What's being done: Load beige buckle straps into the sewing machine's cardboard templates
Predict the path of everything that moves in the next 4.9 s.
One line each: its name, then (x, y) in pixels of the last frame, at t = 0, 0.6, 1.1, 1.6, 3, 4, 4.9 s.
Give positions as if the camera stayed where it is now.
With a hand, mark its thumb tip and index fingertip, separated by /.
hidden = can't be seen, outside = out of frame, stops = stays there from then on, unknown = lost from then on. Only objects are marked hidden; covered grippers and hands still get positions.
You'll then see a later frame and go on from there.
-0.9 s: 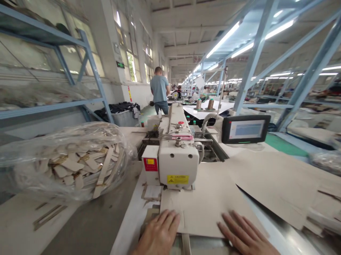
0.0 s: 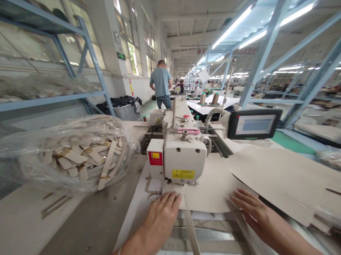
beige bag panel with handle: (208, 186) (205, 175) (205, 177) (203, 178) (195, 186) (201, 178) (188, 188)
left hand: (167, 210)/(180, 198) (157, 189)/(166, 183) (155, 202)/(164, 192) (151, 199)/(159, 192) (169, 209)/(173, 194) (166, 205)/(171, 192) (125, 172)/(130, 173)
right hand: (246, 212)/(230, 201) (207, 204)/(206, 184) (214, 216)/(216, 192) (214, 219)/(212, 190) unknown

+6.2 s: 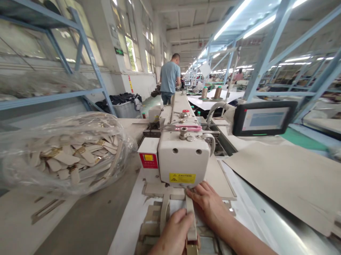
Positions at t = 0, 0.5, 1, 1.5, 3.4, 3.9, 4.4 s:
beige bag panel with handle: (205, 181) (205, 181) (205, 181) (205, 181) (205, 181) (191, 198) (211, 188)
beige strap with gold buckle: (191, 220) (190, 223) (187, 225) (185, 226) hidden (207, 223) (210, 222)
left hand: (198, 211)/(192, 220) (197, 207)/(192, 215) (194, 214)/(190, 221) (189, 220)/(187, 221) unknown
right hand: (195, 199)/(184, 194) (194, 195)/(188, 194) (194, 200)/(186, 197) (190, 205)/(182, 200) unknown

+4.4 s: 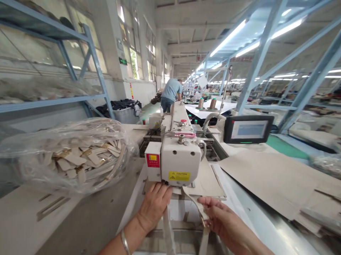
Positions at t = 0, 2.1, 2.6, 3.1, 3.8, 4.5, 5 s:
beige bag panel with handle: (272, 181) (290, 181) (235, 188) (199, 188) (197, 180) (198, 182) (192, 186)
left hand: (168, 195)/(171, 195) (243, 254)/(249, 238) (221, 221)/(224, 211) (152, 195)/(160, 189) (149, 196)/(164, 189) (152, 196)/(164, 189) (153, 205)/(159, 189)
right hand: (205, 207)/(199, 201) (292, 205)/(283, 204) (222, 232)/(212, 216) (221, 242)/(211, 209) (213, 213)/(206, 195) stops

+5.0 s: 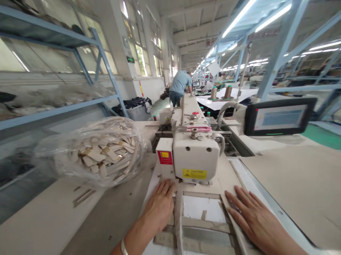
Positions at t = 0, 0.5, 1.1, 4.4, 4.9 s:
beige bag panel with handle: (208, 183) (210, 183) (212, 181) (221, 181) (221, 181)
beige strap with gold buckle: hidden hidden hidden (215, 219) (207, 209)
right hand: (231, 211)/(225, 193) (228, 208)/(220, 191) (227, 208)/(222, 191) (220, 219)/(201, 194) (207, 199)/(196, 189)

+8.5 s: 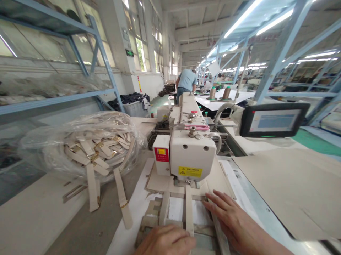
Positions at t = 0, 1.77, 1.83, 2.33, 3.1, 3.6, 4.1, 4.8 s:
beige bag panel with handle: (293, 188) (311, 187) (310, 185) (323, 180) (250, 185) (234, 183) (214, 183) (212, 177)
right hand: (223, 223)/(202, 204) (330, 238)/(303, 209) (320, 232)/(298, 211) (299, 205)/(286, 191) (223, 207)/(214, 207) unknown

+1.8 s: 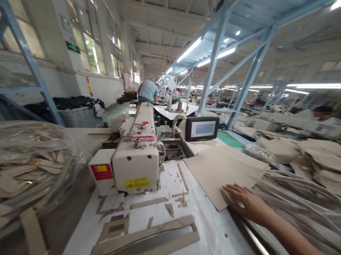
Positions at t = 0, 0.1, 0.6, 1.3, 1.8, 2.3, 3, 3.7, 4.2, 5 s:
beige bag panel with handle: (224, 172) (223, 171) (225, 166) (189, 182) (179, 184) (163, 189) (164, 184) (163, 181) (159, 188) (161, 186)
right hand: (234, 203)/(223, 189) (230, 201)/(221, 191) (217, 187)/(213, 179) (173, 209)/(166, 212) unknown

